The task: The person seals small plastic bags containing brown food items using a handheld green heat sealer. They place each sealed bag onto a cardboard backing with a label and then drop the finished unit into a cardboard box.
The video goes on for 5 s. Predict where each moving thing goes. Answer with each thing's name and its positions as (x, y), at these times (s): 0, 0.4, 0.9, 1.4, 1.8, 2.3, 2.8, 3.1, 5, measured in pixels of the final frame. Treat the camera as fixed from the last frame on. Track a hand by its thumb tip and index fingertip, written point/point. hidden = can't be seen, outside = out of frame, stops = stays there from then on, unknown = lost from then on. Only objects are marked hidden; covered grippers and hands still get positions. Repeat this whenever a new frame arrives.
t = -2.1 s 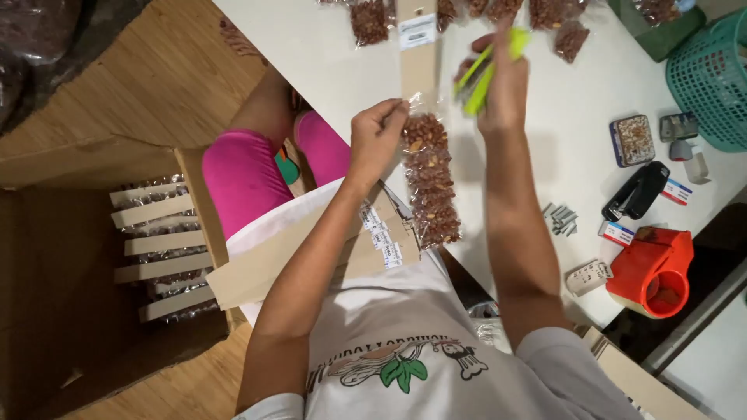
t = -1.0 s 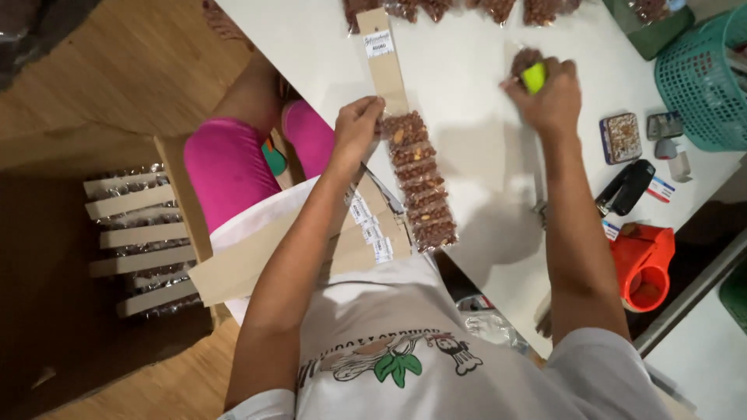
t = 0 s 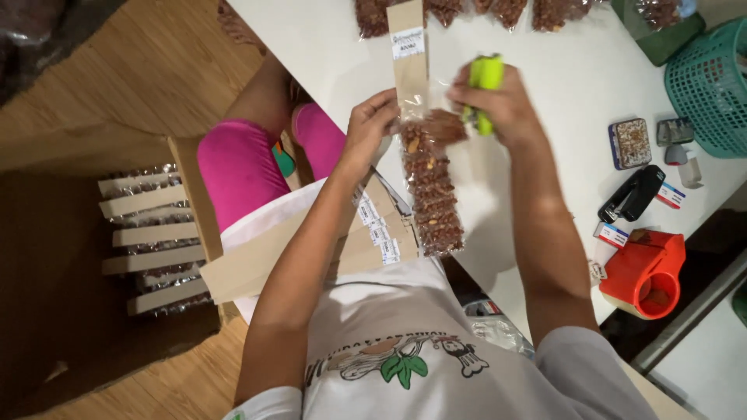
lime green stapler: (484, 91) (462, 81) (491, 59) (444, 61) outside (499, 83) (460, 94) (487, 61) (509, 152)
labeled cardboard backing strip: (420, 126) (420, 125) (426, 128) (428, 132) (414, 149) (420, 153) (429, 154) (432, 154) hidden
small bag of peanuts: (445, 126) (418, 121) (425, 122) (426, 124) (410, 129) (413, 134) hidden hidden hidden
small bag of peanuts: hidden hidden hidden hidden (508, 7) (460, 107) (421, 119) (427, 122) hidden
left hand: (400, 107)/(404, 92) (419, 97)/(417, 94) (407, 95)/(418, 111) (408, 107)/(420, 105) (385, 105)/(374, 94) (389, 103)/(388, 95) (403, 92)/(414, 98) (410, 100)/(411, 116) unknown
right hand: (449, 94)/(458, 87) (426, 85)/(436, 73) (514, 6)/(482, 37) (450, 5)/(443, 37) (503, 2)/outside (471, 101)/(475, 93) (431, 113)/(434, 59) (492, 19)/(463, 43) (506, 111)/(495, 130)

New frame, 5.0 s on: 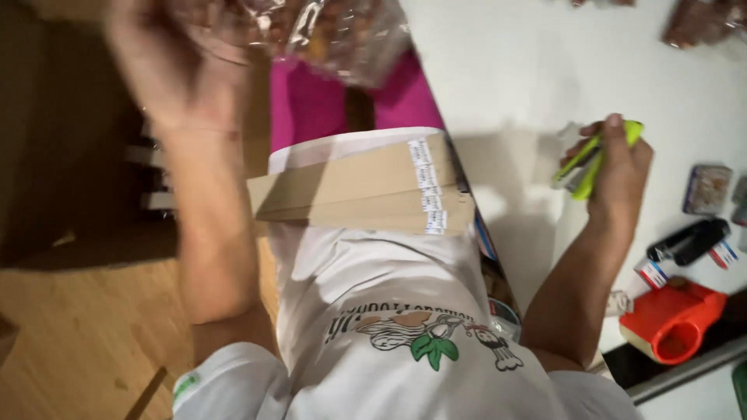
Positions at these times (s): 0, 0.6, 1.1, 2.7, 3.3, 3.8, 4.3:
lime green stapler: (595, 160) (515, 130) (487, 118) (553, 136) hidden hidden (611, 10)
labeled cardboard backing strip: hidden (349, 164) (349, 164) (349, 164) (349, 164) (364, 152) (345, 96)
right hand: (613, 116)/(588, 133) (511, 139)/(523, 98) (492, 132)/(492, 78) (531, 142)/(548, 105) unknown

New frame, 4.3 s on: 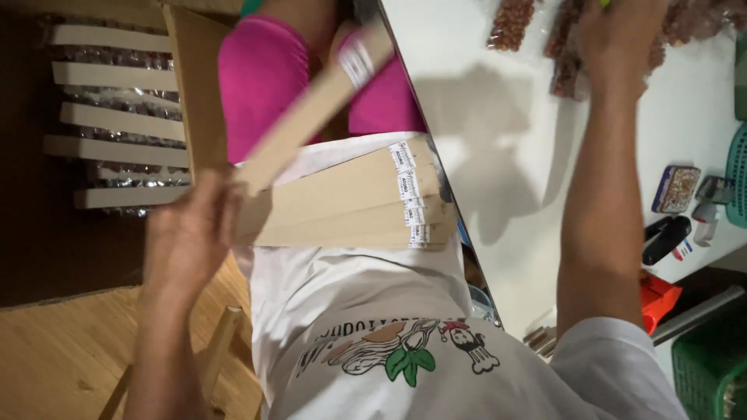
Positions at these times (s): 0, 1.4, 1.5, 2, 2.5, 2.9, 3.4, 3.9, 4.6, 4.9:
lime green stapler: (605, 3) (561, 124) (563, 126) (599, 116) (591, 79) (636, 131) (582, 97) (664, 77) (592, 91) (575, 118)
labeled cardboard backing strip: (309, 114) (512, 10) (515, 9) (605, 53) (551, 32) outside (543, 14) (557, 29) (587, 56) (488, 29)
small bag of peanuts: hidden (481, 151) (482, 150) (516, 158) (502, 127) (469, 122) hidden hidden hidden (471, 164)
small bag of peanuts: hidden hidden hidden hidden hidden (594, 118) (511, 134) (512, 142) (523, 151) (476, 144)
small bag of peanuts: hidden hidden hidden hidden hidden (571, 94) (571, 94) (571, 94) (533, 132) (520, 146)
left hand: (235, 194)/(234, 180) (485, 110)/(478, 97) (486, 110)/(482, 99) (523, 136)/(523, 132) (498, 117)/(496, 103) (466, 85)/(465, 67) (496, 107)/(508, 97) (516, 105)/(505, 122) (525, 127)/(521, 134) (469, 116)/(468, 93)
right hand: (595, 3)/outside (507, 110)/(532, 88) (511, 112)/(535, 89) (697, 58)/(636, 11) (569, 66)/(600, 50) (613, 117)/(624, 112) (536, 94)/(552, 93) (647, 50)/(636, 53) (653, 33)/(604, 29) (544, 121)/(561, 121)

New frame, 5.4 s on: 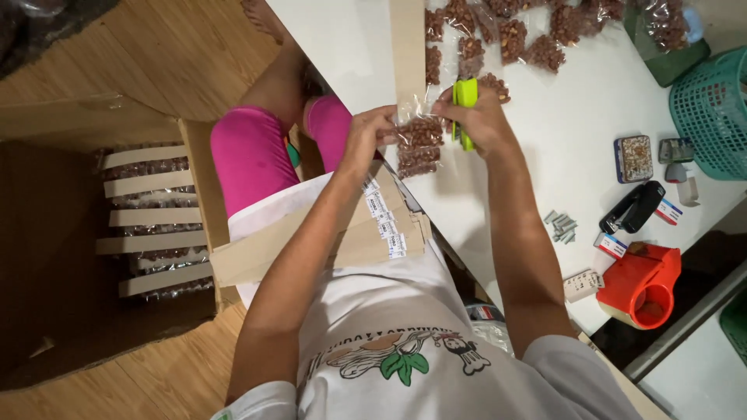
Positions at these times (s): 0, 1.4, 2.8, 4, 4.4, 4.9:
lime green stapler: (465, 110) (511, 118) (508, 68) (493, 74) (479, 74) (544, 85)
labeled cardboard backing strip: (409, 56) (392, 65) (406, 71) (454, 65) (461, 67) (421, 81)
small bag of peanuts: (419, 168) (424, 182) (429, 193) (434, 190) (433, 192) (433, 202)
small bag of peanuts: (420, 131) (414, 147) hidden hidden hidden hidden
small bag of peanuts: (494, 89) (468, 120) (423, 141) hidden hidden hidden
small bag of peanuts: (512, 41) (512, 41) (511, 37) (441, 136) (443, 138) (428, 139)
left hand: (395, 118)/(400, 109) (393, 118)/(397, 113) (405, 110)/(401, 111) (435, 105)/(440, 104) (440, 107)/(442, 103) (413, 103)/(410, 98)
right hand: (433, 109)/(440, 103) (477, 129)/(489, 123) (492, 74)/(509, 69) (512, 22)/(486, 39) (501, 14)/(493, 11) (533, 84)/(554, 77)

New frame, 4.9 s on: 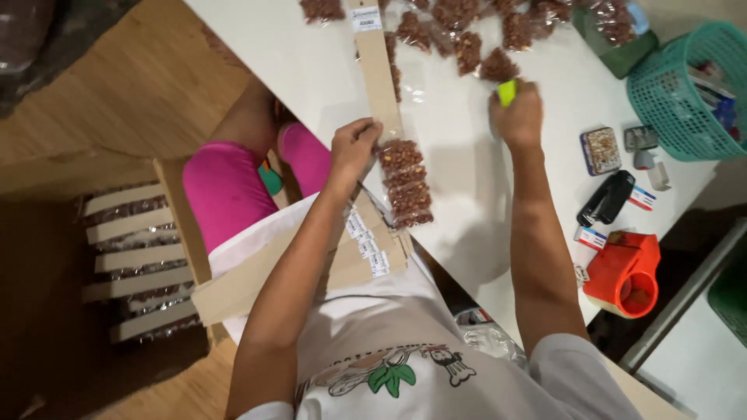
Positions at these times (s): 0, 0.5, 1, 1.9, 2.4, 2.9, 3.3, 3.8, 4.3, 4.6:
lime green stapler: (507, 92) (500, 108) (432, 108) (447, 79) (431, 91) (440, 104) (445, 82) (433, 70) (493, 53) (477, 85)
labeled cardboard backing strip: (385, 103) (386, 104) (389, 105) (373, 114) (370, 120) (388, 113) (390, 114) (411, 114) (393, 125) (393, 121)
small bag of peanuts: (412, 218) (413, 219) (415, 220) (420, 224) (420, 222) (418, 226) (419, 225) (422, 224) (427, 233) (428, 233)
small bag of peanuts: (498, 66) (441, 138) (400, 145) (389, 151) (384, 147) hidden hidden hidden hidden hidden
small bag of peanuts: (387, 86) (387, 86) (387, 86) (387, 86) (384, 85) (395, 143) (398, 141) (413, 140) (399, 142) (399, 146)
small bag of peanuts: (468, 52) (468, 52) (468, 52) (468, 52) (468, 52) (468, 52) (468, 52) (468, 52) (461, 47) (434, 119)
left hand: (380, 125)/(377, 119) (382, 126)/(380, 116) (382, 116)/(389, 119) (368, 124)/(375, 139) (360, 122)/(363, 120) (363, 126)/(378, 114) (379, 113)/(384, 110) (399, 119)/(409, 117) (376, 112)/(372, 106) (373, 116)/(380, 104)
right hand: (495, 92)/(515, 83) (465, 119)/(469, 102) (400, 116)/(412, 102) (421, 75)/(447, 71) (409, 112)/(421, 111) (415, 107)/(412, 101) (437, 50)/(427, 65) (445, 12)/(431, 18) (479, 63)/(490, 58) (442, 91)/(451, 71)

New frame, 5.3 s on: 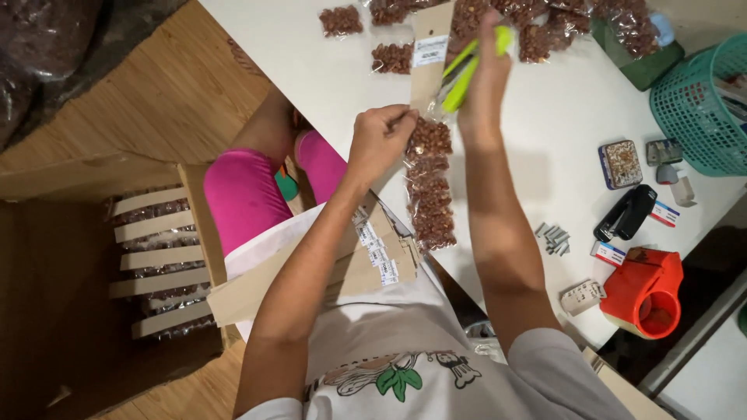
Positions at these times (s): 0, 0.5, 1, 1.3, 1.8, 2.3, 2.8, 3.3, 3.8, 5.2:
lime green stapler: (472, 70) (432, 72) (503, 53) (457, 86) (471, 65) (437, 71) (458, 58) (466, 80) (474, 57) (519, 114)
labeled cardboard backing strip: (427, 126) (416, 134) (407, 145) (417, 139) (422, 139) (425, 150) (416, 156) (415, 155) (423, 152) hidden
small bag of peanuts: (437, 240) (443, 243) (444, 244) (444, 246) (441, 244) (447, 253) (454, 254) (453, 254) (452, 252) hidden
small bag of peanuts: (428, 138) (417, 137) (405, 138) hidden hidden hidden hidden hidden hidden hidden
small bag of peanuts: hidden hidden (459, 66) (412, 126) (421, 125) (423, 134) (408, 134) hidden hidden hidden
small bag of peanuts: hidden hidden (471, 9) (471, 9) (471, 9) (471, 9) (471, 11) (429, 123) (417, 124) hidden
left hand: (414, 115)/(422, 119) (398, 118)/(399, 131) (384, 113)/(387, 115) (384, 112)/(393, 105) (409, 103)/(415, 101) (410, 111)/(411, 124) (386, 106)/(387, 113) (382, 115)/(394, 103) (401, 97)/(405, 96) (201, 262)/(168, 231)
right hand: (484, 20)/(460, 45) (432, 27)/(430, 46) (475, 64)/(486, 55) (429, 93)/(434, 73) (478, 19)/(455, 38) (442, 16)/(426, 48) (451, 68)/(466, 38) (442, 86)/(441, 77) (467, 29)/(457, 43) (500, 119)/(499, 101)

